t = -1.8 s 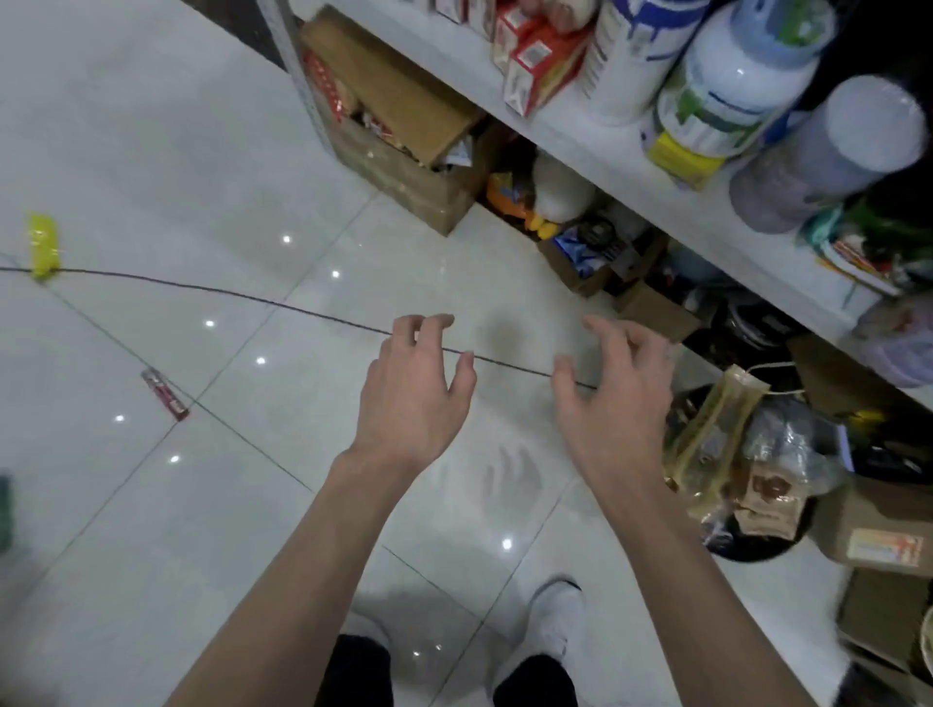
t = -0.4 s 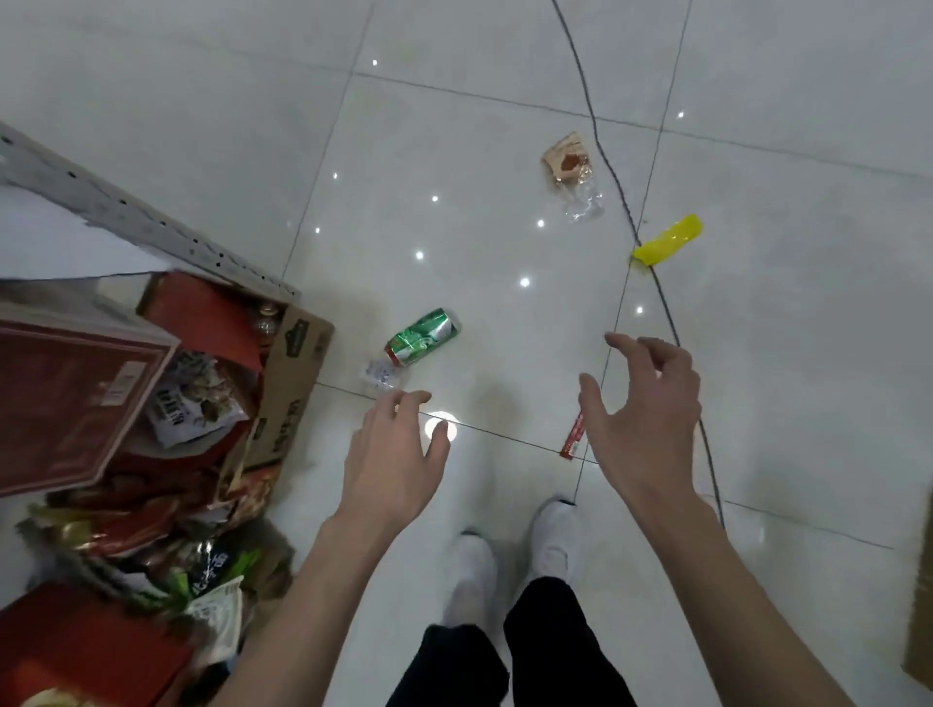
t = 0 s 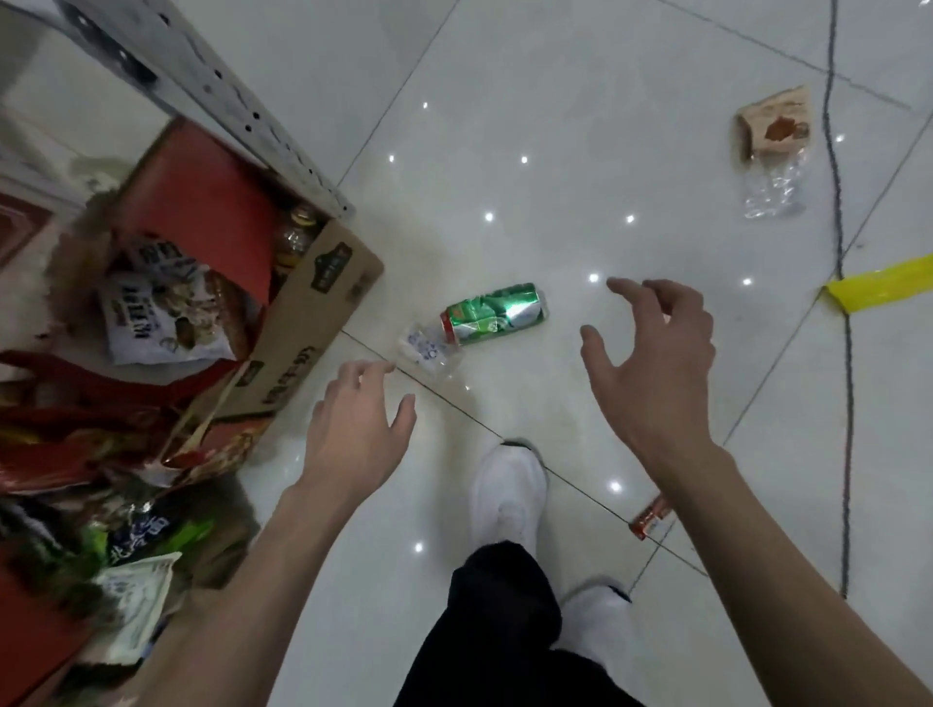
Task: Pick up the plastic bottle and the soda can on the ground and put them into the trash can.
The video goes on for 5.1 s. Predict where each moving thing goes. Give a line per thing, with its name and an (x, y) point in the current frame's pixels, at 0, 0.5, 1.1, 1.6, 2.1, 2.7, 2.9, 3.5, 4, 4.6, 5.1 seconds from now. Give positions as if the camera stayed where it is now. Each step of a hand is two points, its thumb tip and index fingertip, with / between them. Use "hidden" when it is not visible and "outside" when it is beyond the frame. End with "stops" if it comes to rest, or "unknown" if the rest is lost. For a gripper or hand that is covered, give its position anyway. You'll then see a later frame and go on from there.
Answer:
green soda can: (494, 313) (494, 313) (486, 316) (603, 264) hidden hidden hidden hidden hidden outside outside
small clear plastic bottle: (429, 350) (429, 350) (418, 341) (461, 295) hidden hidden hidden hidden hidden outside outside
left hand: (408, 393)/(390, 362) (444, 366)/(413, 327) (440, 363)/(408, 315) (489, 345)/(454, 257) unknown
right hand: (592, 331)/(614, 285) (485, 317)/(486, 281) (488, 341)/(478, 296) (598, 308)/(626, 221) unknown

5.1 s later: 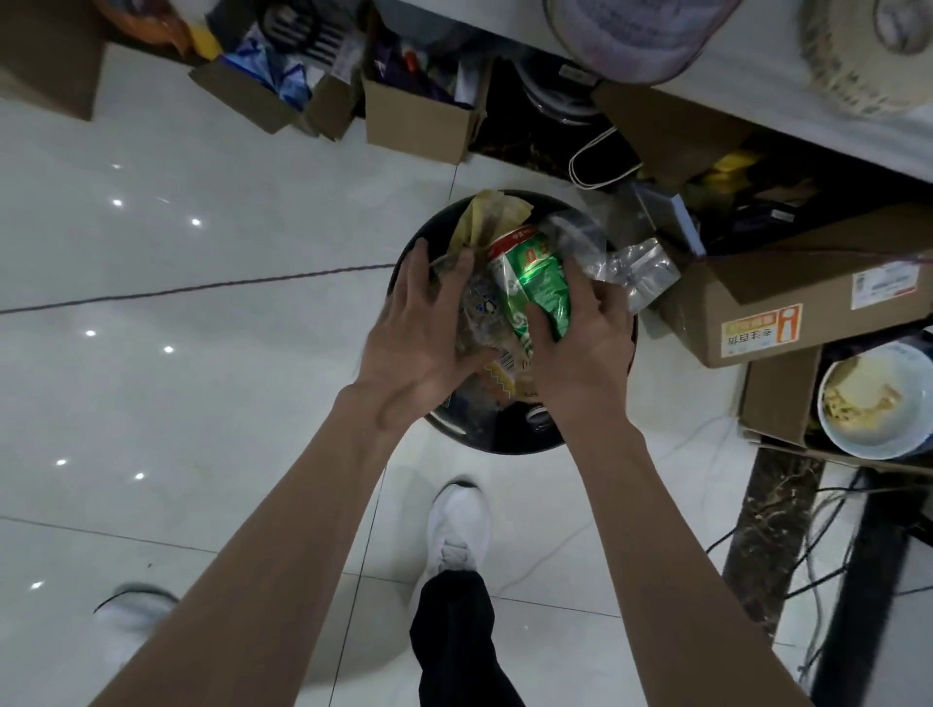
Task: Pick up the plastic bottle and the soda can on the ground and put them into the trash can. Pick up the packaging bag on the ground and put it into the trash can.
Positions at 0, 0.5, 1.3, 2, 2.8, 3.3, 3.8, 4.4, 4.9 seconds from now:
green soda can: (532, 284) (537, 303) stops
left hand: (503, 348)/(465, 248) (487, 369)/(421, 250) outside outside outside outside outside outside outside
right hand: (531, 306)/(570, 256) (542, 311)/(597, 254) outside unknown

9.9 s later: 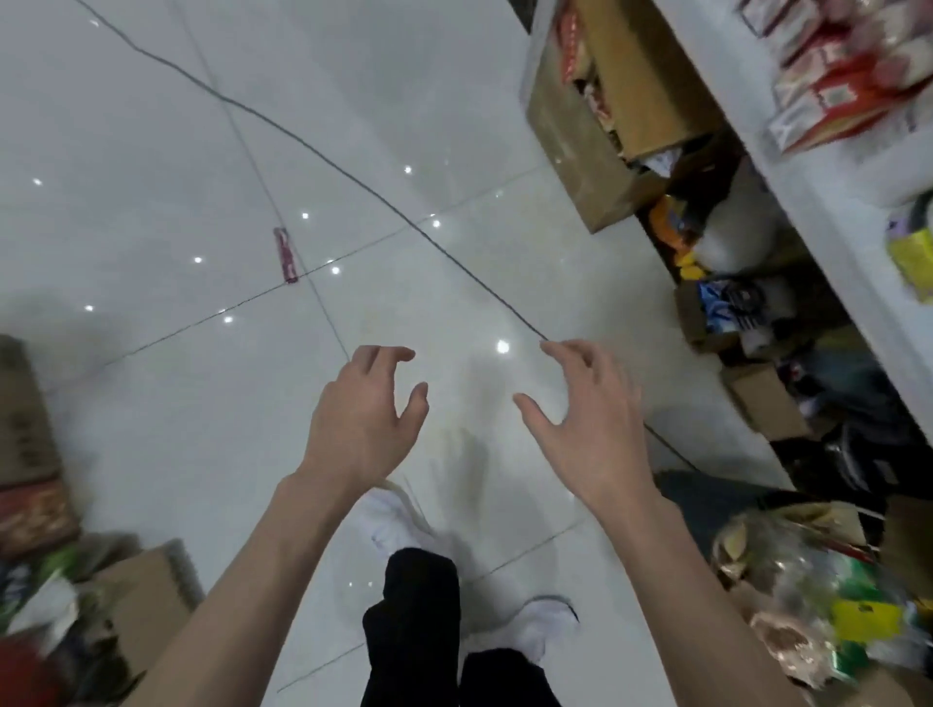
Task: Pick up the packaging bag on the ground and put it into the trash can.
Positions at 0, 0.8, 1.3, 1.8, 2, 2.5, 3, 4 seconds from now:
narrow red wrapper: (286, 255) (286, 255) (286, 255) (295, 240) (272, 223) (247, 129) (673, 281) (870, 598)
left hand: (422, 384)/(410, 354) (231, 249)/(208, 243) (294, 265)/(274, 257) (292, 261)/(288, 258) (273, 247)/(269, 244) (235, 163)/(234, 152) (649, 326)/(646, 302) (844, 607)/(842, 575)
right hand: (523, 394)/(545, 343) (297, 240)/(301, 204) (316, 248)/(316, 223) (322, 240)/(324, 216) (322, 231)/(326, 206) (315, 135)/(345, 88) (858, 411)/(921, 362) outside

